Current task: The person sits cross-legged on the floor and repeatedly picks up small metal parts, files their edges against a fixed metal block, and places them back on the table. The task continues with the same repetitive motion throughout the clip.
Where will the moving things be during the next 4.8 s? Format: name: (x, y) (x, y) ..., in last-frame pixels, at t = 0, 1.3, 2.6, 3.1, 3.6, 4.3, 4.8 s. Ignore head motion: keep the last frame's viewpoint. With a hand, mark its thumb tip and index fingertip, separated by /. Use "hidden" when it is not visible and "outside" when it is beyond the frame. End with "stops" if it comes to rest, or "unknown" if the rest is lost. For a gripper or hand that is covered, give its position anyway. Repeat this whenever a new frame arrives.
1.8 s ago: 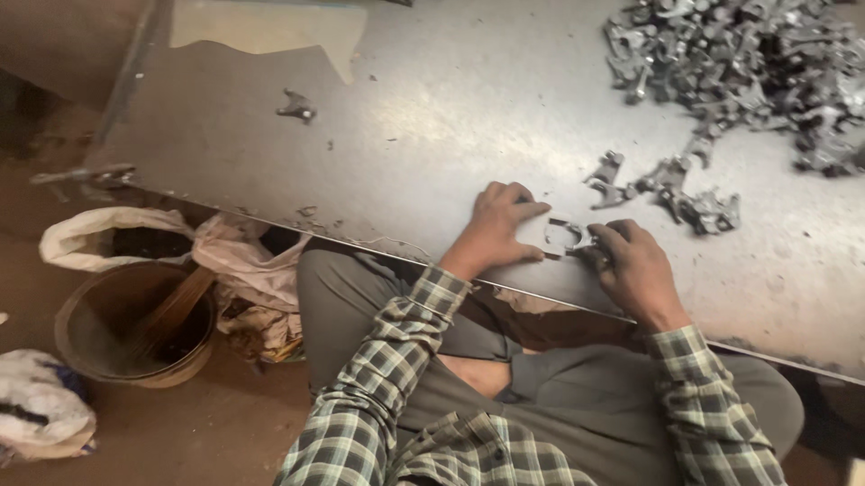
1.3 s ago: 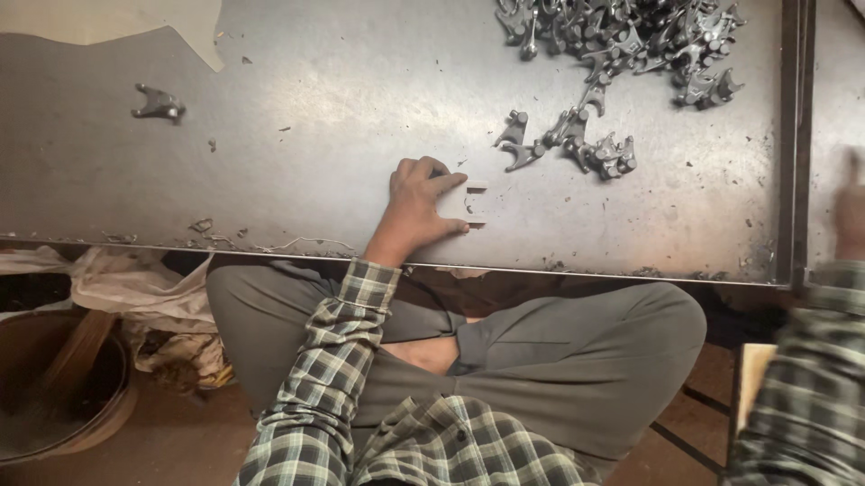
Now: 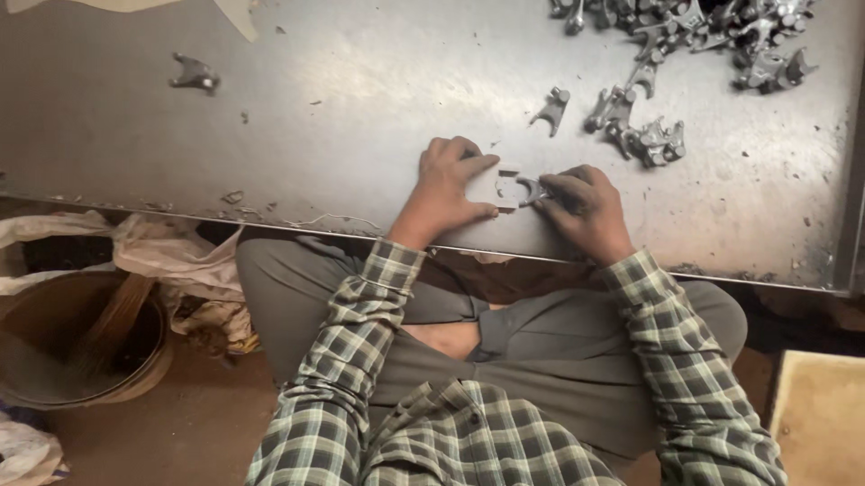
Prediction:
grey metal shift fork: (551, 111) (559, 163) hidden hidden hidden hidden hidden
grey metal shift fork: (604, 111) (604, 111) (612, 126) (544, 148) (542, 195) (523, 195) hidden
left hand: (491, 214)/(496, 162) (495, 220)/(500, 165) (468, 223)/(464, 175) (462, 221)/(461, 174) (488, 219)/(489, 164) stops
right hand: (542, 204)/(546, 179) (561, 172)/(562, 153) (607, 129)/(630, 92) (543, 164)/(543, 130) (544, 206)/(551, 182) (535, 206)/(530, 185) (861, 155)/outside

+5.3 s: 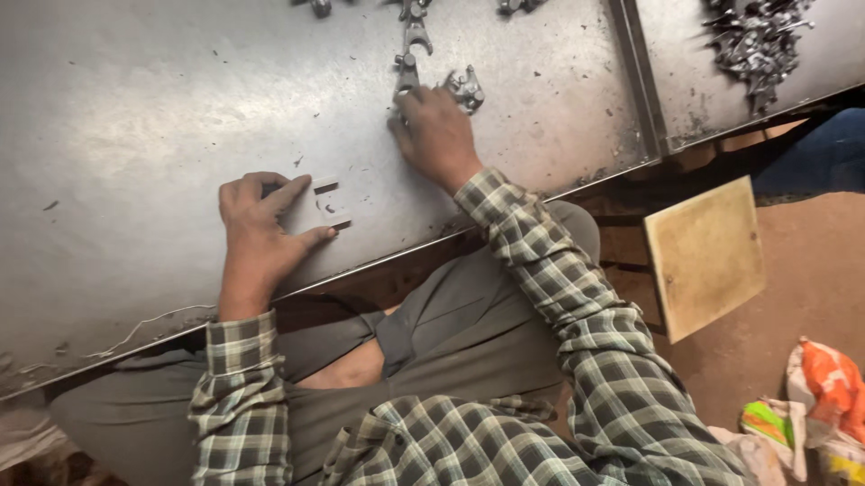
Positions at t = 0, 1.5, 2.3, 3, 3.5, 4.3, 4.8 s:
grey metal shift fork: hidden (427, 103) (349, 189) hidden hidden hidden hidden
grey metal shift fork: (459, 92) (459, 92) (459, 92) (452, 118) (362, 189) hidden hidden
grey metal shift fork: (473, 88) (473, 88) (473, 88) (473, 88) (473, 88) (479, 83) (407, 158)
right hand: (396, 124)/(402, 105) (430, 117)/(438, 103) (370, 196)/(361, 169) (447, 120)/(451, 106) (375, 196)/(364, 169) (481, 89)/(492, 75) (405, 164)/(407, 143)

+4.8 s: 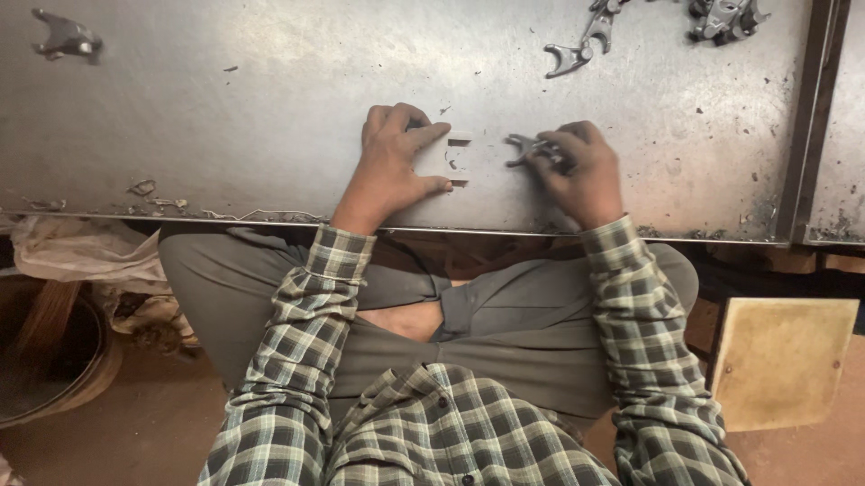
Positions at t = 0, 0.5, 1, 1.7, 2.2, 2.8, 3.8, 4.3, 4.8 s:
grey metal shift fork: (534, 150) (489, 154) (482, 162) hidden hidden hidden hidden hidden hidden
grey metal shift fork: (568, 58) (568, 58) (568, 58) (568, 58) (572, 96) (497, 163) hidden hidden hidden
right hand: (533, 155)/(543, 135) (493, 168)/(489, 140) (485, 168)/(480, 145) (743, 93)/(821, 38) (550, 103)/(551, 92) (500, 174)/(506, 154) (729, 122)/(810, 81) unknown

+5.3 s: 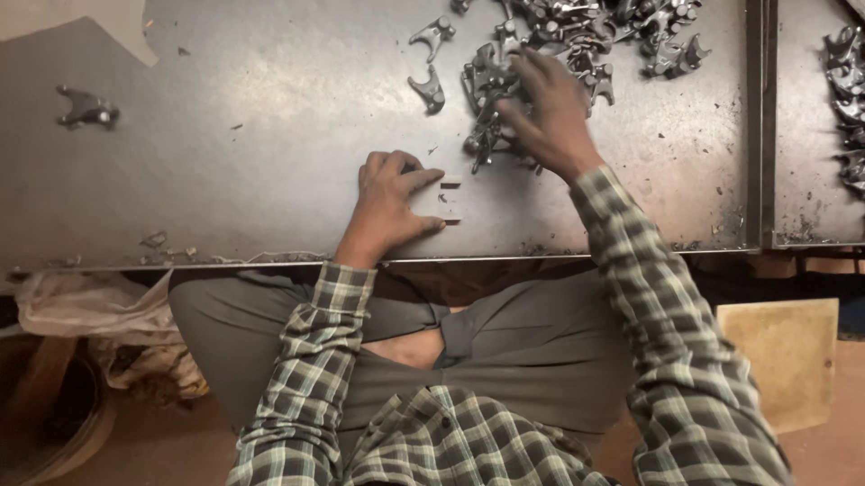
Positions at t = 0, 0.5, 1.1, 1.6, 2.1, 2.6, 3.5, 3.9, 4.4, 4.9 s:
grey metal shift fork: hidden hidden (515, 172) (513, 180) (524, 207) (486, 213) hidden hidden hidden hidden
grey metal shift fork: hidden hidden (549, 185) (551, 187) (553, 189) (553, 189) (549, 189) (515, 203) (467, 197) hidden
right hand: (504, 109)/(515, 64) (496, 161)/(486, 143) (542, 185)/(545, 161) (515, 190)/(510, 162) (531, 201)/(527, 173) (495, 223)/(487, 194) (533, 193)/(528, 174) (519, 220)/(522, 192) (476, 215)/(474, 190) (502, 165)/(511, 142)

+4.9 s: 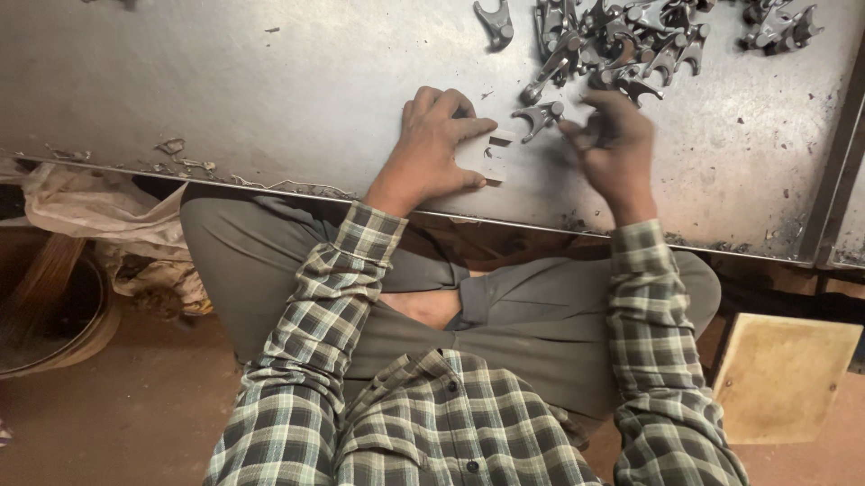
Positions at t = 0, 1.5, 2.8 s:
grey metal shift fork: (538, 119) hidden (584, 125)
left hand: (479, 183)/(492, 130) (483, 159)/(488, 99) (482, 160)/(488, 96)

